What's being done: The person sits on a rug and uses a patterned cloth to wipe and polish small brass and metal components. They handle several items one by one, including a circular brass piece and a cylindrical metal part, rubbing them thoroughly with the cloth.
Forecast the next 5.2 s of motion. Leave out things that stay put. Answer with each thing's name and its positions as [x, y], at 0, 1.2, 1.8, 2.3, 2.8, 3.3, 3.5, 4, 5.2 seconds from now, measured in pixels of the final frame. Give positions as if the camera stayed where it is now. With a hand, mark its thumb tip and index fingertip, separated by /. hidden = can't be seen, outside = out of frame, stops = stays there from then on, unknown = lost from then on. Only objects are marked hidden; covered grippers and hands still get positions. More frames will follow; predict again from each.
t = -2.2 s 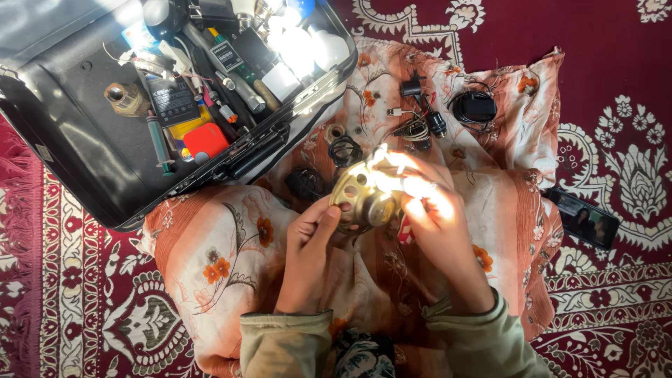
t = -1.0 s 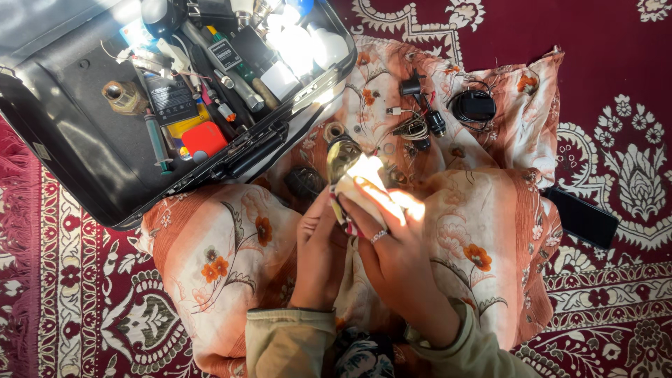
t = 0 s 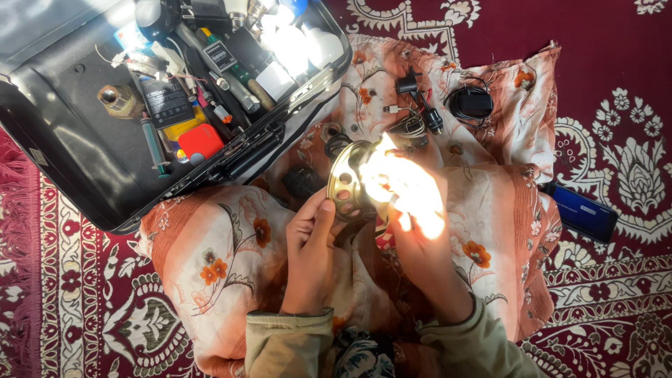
round brass speaker: [353, 182] [314, 165] [146, 162] [153, 159] [119, 159] [134, 152] stops
pink, yellow and black patterned cloth: [384, 181] [362, 220] [382, 223] [379, 218] [377, 204] [428, 185] [425, 182] [423, 185] [396, 188]
cylindrical metal pipe fitting: hidden hidden hidden hidden hidden [376, 194] [376, 194] [376, 194] [367, 177]
left hand: [328, 201]/[346, 186] [290, 184]/[305, 167] [133, 182]/[129, 174] [143, 173]/[142, 174] [121, 172]/[118, 161] [309, 144]/[309, 127] [334, 161]/[331, 147] [367, 173]/[371, 147] [371, 192]/[374, 173]
right hand: [392, 206]/[382, 177] [371, 216]/[367, 193] [386, 217]/[384, 196] [383, 216]/[378, 192] [383, 202]/[377, 189] [437, 184]/[430, 174] [433, 179]/[427, 178] [434, 183]/[430, 178] [404, 180]/[389, 173]

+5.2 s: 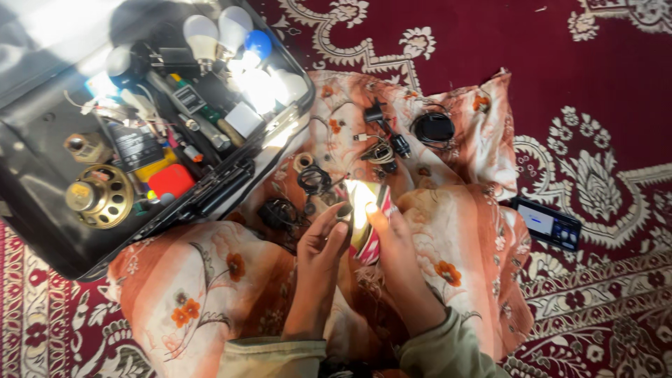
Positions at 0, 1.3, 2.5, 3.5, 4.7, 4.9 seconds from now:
pink, yellow and black patterned cloth: [366, 218] [366, 224] [367, 232] [353, 228] [379, 248] [365, 240]
cylindrical metal pipe fitting: [340, 208] [343, 220] [343, 231] [335, 221] [351, 222] [344, 222]
left hand: [343, 224]/[345, 204] [335, 233]/[336, 213] [326, 231]/[342, 209] [334, 232]/[338, 211] [342, 240]/[333, 213] [345, 233]/[344, 211]
right hand: [373, 210]/[359, 204] [365, 221]/[356, 205] [363, 233]/[358, 210] [347, 240]/[344, 220] [385, 223]/[371, 215] [358, 242]/[362, 213]

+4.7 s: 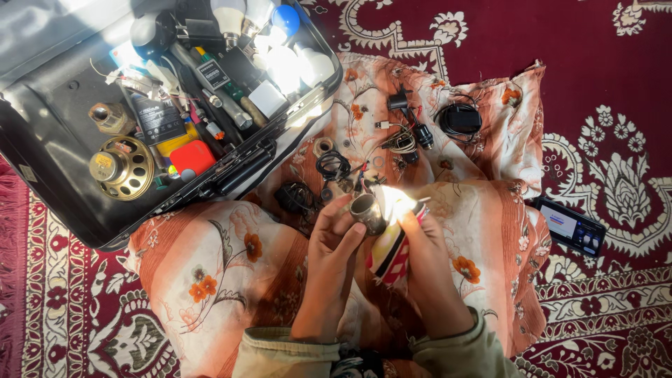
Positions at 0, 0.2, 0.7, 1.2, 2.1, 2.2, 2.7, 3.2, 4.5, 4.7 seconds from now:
pink, yellow and black patterned cloth: [394, 238] [383, 229] [393, 241] [373, 219] [380, 224] [378, 226] [394, 238] [382, 247] [375, 231] [378, 239]
cylindrical metal pipe fitting: [366, 210] [360, 209] [365, 213] [352, 212] [357, 210] [356, 211] [368, 215] [363, 215] [354, 214] [355, 213]
left hand: [359, 227]/[351, 199] [362, 221]/[361, 199] [361, 227]/[364, 199] [356, 223]/[363, 205] [365, 229]/[369, 207] [362, 228]/[362, 204] [360, 227]/[368, 207] [356, 224]/[366, 208] [361, 230]/[359, 199] [357, 226]/[359, 199]
right hand: [402, 213]/[387, 204] [375, 231]/[382, 202] [395, 221]/[389, 209] [365, 239]/[365, 218] [372, 236]/[373, 216] [370, 238]/[370, 218] [401, 219]/[391, 211] [390, 224]/[390, 204] [371, 238]/[362, 216] [376, 234]/[372, 207]

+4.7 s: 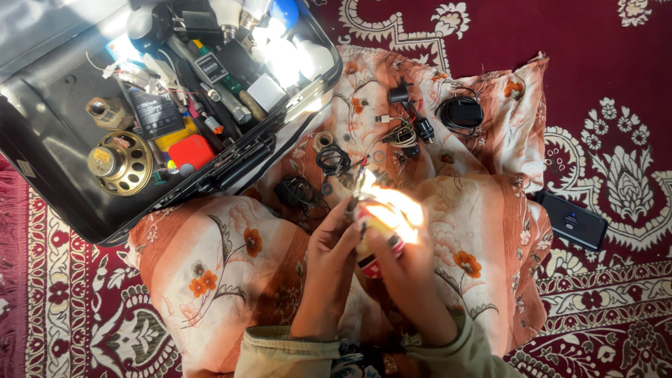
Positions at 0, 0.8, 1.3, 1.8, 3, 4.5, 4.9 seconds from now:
pink, yellow and black patterned cloth: [377, 236] [378, 230] [383, 244] [399, 263] [404, 257] [389, 272] [378, 253]
left hand: [357, 223]/[359, 196] [340, 211]/[352, 201] [342, 211]/[347, 201] [358, 219]/[354, 189] [344, 210]/[347, 180] [346, 220]/[341, 200] [342, 213]/[339, 192]
right hand: [375, 231]/[371, 204] [371, 250]/[371, 232] [377, 249]/[373, 233] [398, 233]/[385, 223] [405, 221]/[381, 218] [391, 239]/[385, 218] [367, 254]/[362, 239]

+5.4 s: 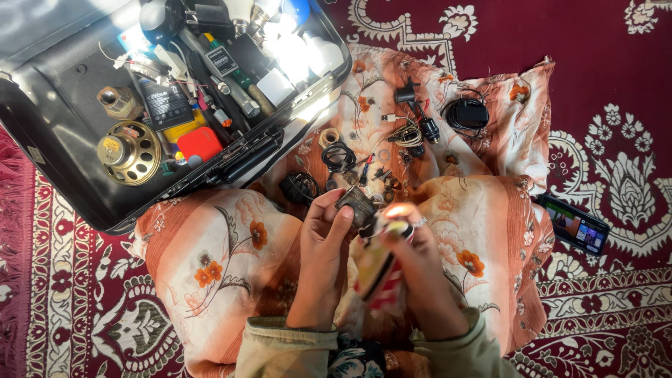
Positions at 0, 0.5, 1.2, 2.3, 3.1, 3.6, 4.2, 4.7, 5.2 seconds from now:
pink, yellow and black patterned cloth: [381, 265] [376, 260] [406, 259] [377, 220] [376, 222] [393, 237] [400, 234] [392, 231] [386, 226]
cylindrical metal pipe fitting: [358, 207] [359, 208] [364, 204] [361, 206] [361, 212] [377, 210] [374, 205] [380, 202] [367, 212]
left hand: [348, 210]/[343, 193] [348, 208]/[347, 193] [348, 211]/[350, 188] [364, 220]/[364, 192] [360, 222]/[364, 205] [364, 215]/[372, 202] [373, 223]/[368, 191] [375, 234]/[369, 198] [369, 230]/[361, 192]
right hand: [384, 235]/[384, 218] [374, 247]/[377, 232] [398, 222]/[374, 228] [369, 240]/[367, 220] [374, 234]/[374, 212] [405, 216]/[402, 191] [409, 212]/[395, 196] [392, 223]/[393, 196] [381, 236]/[379, 213]

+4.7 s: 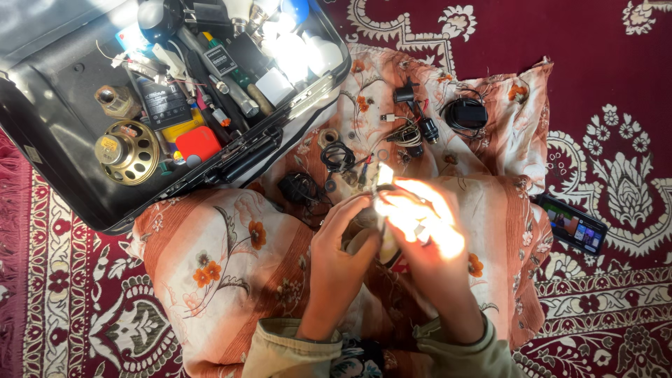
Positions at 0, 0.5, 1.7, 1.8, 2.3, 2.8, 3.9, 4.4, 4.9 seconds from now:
pink, yellow and black patterned cloth: [391, 231] [384, 226] [401, 228] [413, 229] [378, 233] [381, 227] [383, 234] [385, 236] [390, 242]
cylindrical metal pipe fitting: [378, 202] [365, 211] [374, 210] [376, 213] [357, 206] [350, 200] [352, 197] [362, 200] [367, 211]
left hand: [373, 234]/[367, 198] [367, 230]/[359, 192] [380, 235]/[368, 201] [383, 232]/[364, 197] [348, 211]/[365, 205] [330, 209]/[355, 204] [350, 207]/[342, 178] [369, 220]/[361, 192] [367, 227]/[364, 199]
right hand: [390, 223]/[391, 196] [379, 236]/[377, 213] [406, 218]/[410, 188] [417, 213]/[418, 187] [381, 238]/[379, 219] [375, 224]/[384, 204] [389, 232]/[396, 210] [395, 215]/[388, 191] [390, 229]/[380, 224]

